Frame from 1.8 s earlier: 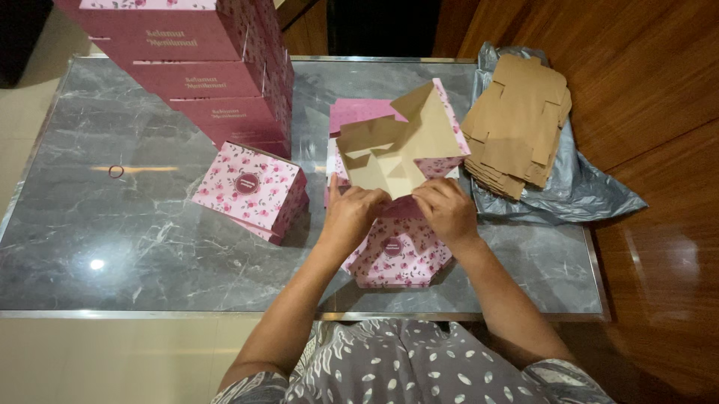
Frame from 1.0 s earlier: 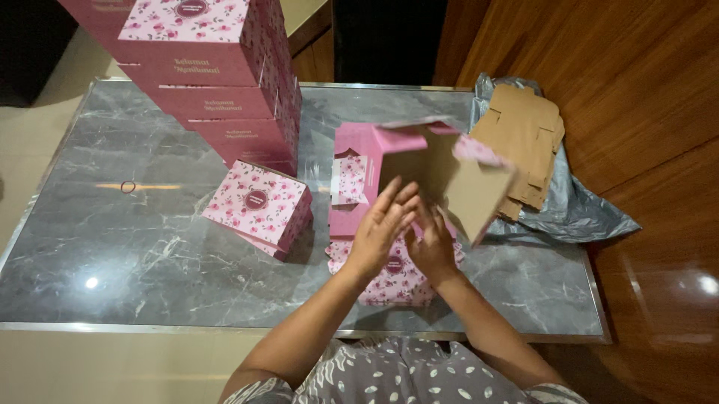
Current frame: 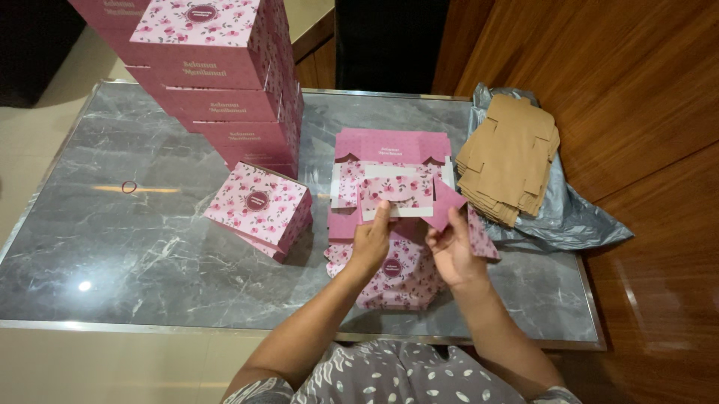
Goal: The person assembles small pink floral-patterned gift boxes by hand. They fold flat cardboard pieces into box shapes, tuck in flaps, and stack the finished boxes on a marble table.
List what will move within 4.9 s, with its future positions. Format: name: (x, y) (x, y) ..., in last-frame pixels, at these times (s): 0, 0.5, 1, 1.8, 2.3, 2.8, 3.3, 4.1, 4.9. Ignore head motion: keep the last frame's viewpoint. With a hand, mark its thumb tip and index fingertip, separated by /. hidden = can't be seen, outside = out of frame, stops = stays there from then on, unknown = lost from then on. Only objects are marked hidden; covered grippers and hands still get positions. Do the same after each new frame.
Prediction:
pink floral gift box: (413, 204) (415, 205) (415, 202) (424, 188) (422, 199) (430, 212) (425, 206) (398, 230) (394, 234)
left hand: (384, 207)/(400, 232) (388, 206)/(401, 231) (400, 215)/(420, 222) (374, 212)/(388, 210) (402, 217)/(403, 221) (399, 210)/(405, 227) (381, 262)/(380, 266) (369, 244)/(351, 209) (357, 230)/(359, 230)
right hand: (452, 208)/(444, 205) (443, 216)/(449, 214) (438, 218)/(441, 208) (456, 198)/(461, 197) (430, 215)/(426, 214) (417, 220)/(416, 215) (422, 249)/(420, 237) (470, 235)/(460, 213) (429, 245)/(438, 220)

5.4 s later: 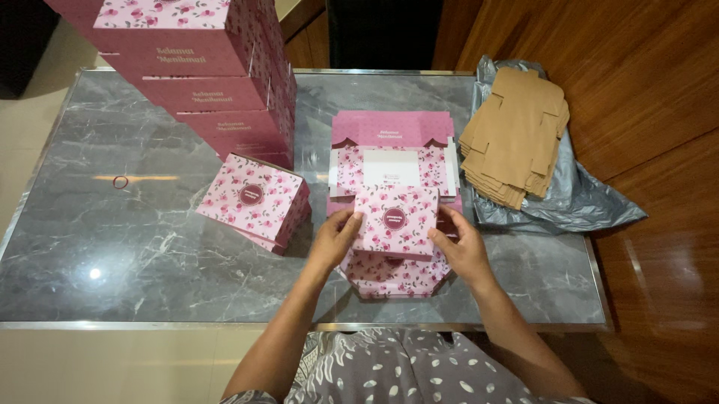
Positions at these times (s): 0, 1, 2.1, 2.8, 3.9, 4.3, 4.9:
pink floral gift box: (394, 220) (379, 213) (397, 206) (378, 206) (219, 176) (218, 185) (223, 184)
left hand: (358, 217)/(359, 212) (355, 247)/(341, 188) (377, 221)/(358, 176) (350, 238)/(330, 186) (143, 197)/(127, 172) (198, 245)/(196, 216) (291, 294)/(267, 268)
right hand: (429, 231)/(436, 207) (415, 247)/(427, 224) (432, 229)/(436, 198) (443, 187)/(424, 176) (298, 170)/(290, 155) (299, 195)/(289, 179) (361, 299)/(340, 250)

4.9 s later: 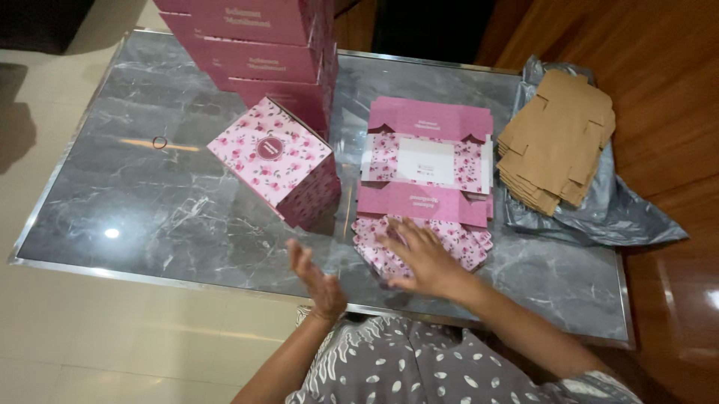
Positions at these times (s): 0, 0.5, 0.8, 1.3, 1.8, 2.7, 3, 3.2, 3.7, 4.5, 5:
pink floral foldable cardboard box: (424, 185) (428, 188) (513, 174) (432, 160) (423, 172) (424, 167) (432, 188) (440, 195) (437, 192) (438, 217) (439, 207)
left hand: (327, 270)/(307, 242) (365, 245)/(342, 214) (389, 247)/(374, 214) (432, 248)/(435, 220) (429, 272)/(418, 230) (422, 269)/(419, 231) (395, 266)/(410, 244) (395, 259)/(405, 246) (403, 228)/(393, 199) (395, 249)/(385, 246) (395, 162)/(374, 135)
right hand: (391, 285)/(376, 235) (440, 253)/(431, 242) (574, 214)/(562, 222) (484, 240)/(473, 229) (475, 275)/(474, 259) (473, 251)/(474, 231) (483, 272)/(481, 266) (493, 257)/(494, 249) (411, 288)/(414, 244) (481, 282)/(487, 251) (470, 254)/(465, 253)

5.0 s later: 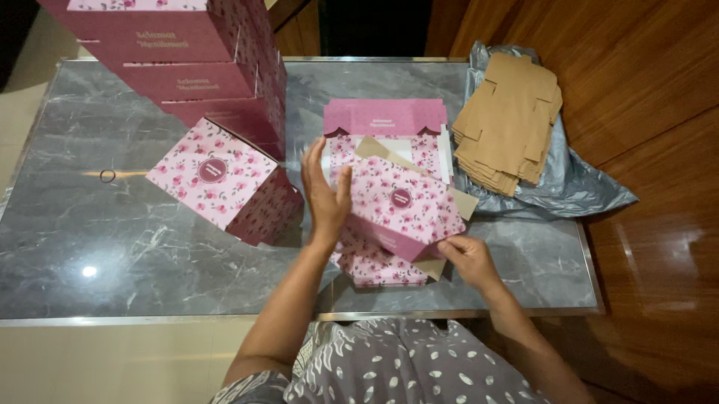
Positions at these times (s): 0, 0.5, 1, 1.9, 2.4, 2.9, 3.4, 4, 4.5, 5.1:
pink floral foldable cardboard box: (402, 204) (429, 196) (416, 206) (423, 197) (421, 199) (408, 214) (410, 209) (420, 213) (420, 201) (415, 180)
left hand: (348, 167)/(323, 142) (421, 195)/(394, 159) (355, 199)/(366, 185) (389, 187)/(365, 170) (343, 173)/(358, 161) (356, 220)/(349, 219) (312, 207)/(318, 190) (323, 186)/(359, 197) (330, 168)/(357, 189) (336, 164)/(347, 155)
right hand: (440, 247)/(435, 246) (434, 258)/(439, 236) (451, 235)/(442, 209) (411, 209)/(408, 194) (443, 207)/(435, 185) (480, 175)/(482, 152) (488, 230)/(514, 211) (503, 220)/(502, 197) (501, 202)/(507, 177) (426, 195)/(461, 173)

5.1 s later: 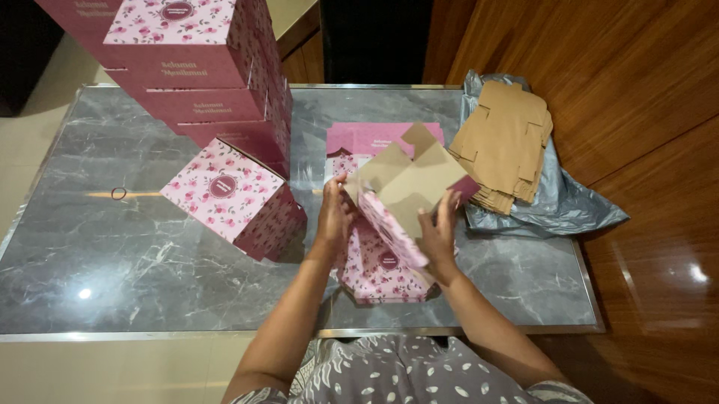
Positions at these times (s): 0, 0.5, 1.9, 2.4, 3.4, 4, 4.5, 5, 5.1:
pink floral foldable cardboard box: (409, 196) (408, 215) (402, 198) (394, 193) (390, 193) (392, 192) (395, 192) (391, 199) (389, 205)
left hand: (333, 181)/(344, 173) (357, 186)/(366, 168) (389, 263)/(395, 240) (396, 240)/(404, 227) (407, 227)/(409, 216) (407, 229)/(409, 222) (402, 234)/(407, 231) (396, 246)/(407, 232) (400, 239)/(407, 217)
right hand: (420, 210)/(453, 189) (403, 228)/(418, 198) (459, 250)/(453, 236) (480, 269)/(480, 258) (440, 242)/(446, 237) (440, 246)/(446, 244) (450, 235)/(461, 219) (468, 207)/(471, 189) (463, 216)/(455, 202)

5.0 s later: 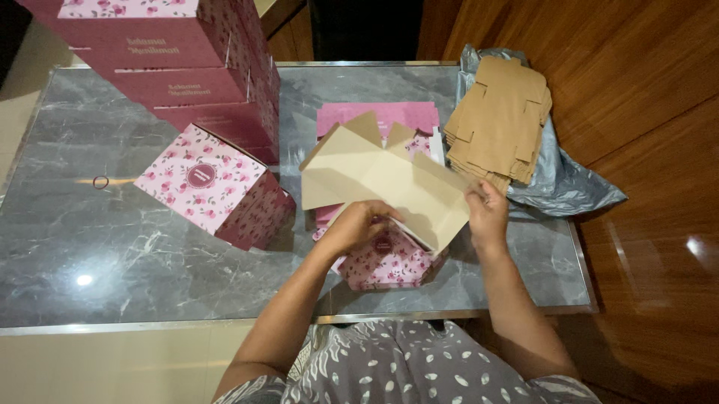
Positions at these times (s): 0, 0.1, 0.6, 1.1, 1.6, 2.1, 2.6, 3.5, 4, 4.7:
pink floral foldable cardboard box: (384, 182) (382, 189) (373, 192) (382, 169) (396, 157) (402, 155) (418, 155) (417, 149) (406, 178) (394, 180)
left hand: (390, 230)/(400, 216) (394, 224)/(401, 200) (398, 197)/(413, 209) (428, 199)/(435, 215) (384, 204)/(384, 203) (382, 205)/(382, 198) (389, 206)/(383, 199) (379, 184)/(387, 169) (350, 176)/(370, 164) (371, 193)/(385, 221)
right hand: (464, 189)/(466, 170) (458, 198)/(449, 184) (438, 234)/(428, 216) (444, 223)/(448, 189) (435, 214)/(445, 185) (445, 186)/(448, 177) (424, 192)/(425, 188) (402, 206)/(403, 190) (396, 225)/(426, 191) (451, 190)/(431, 191)

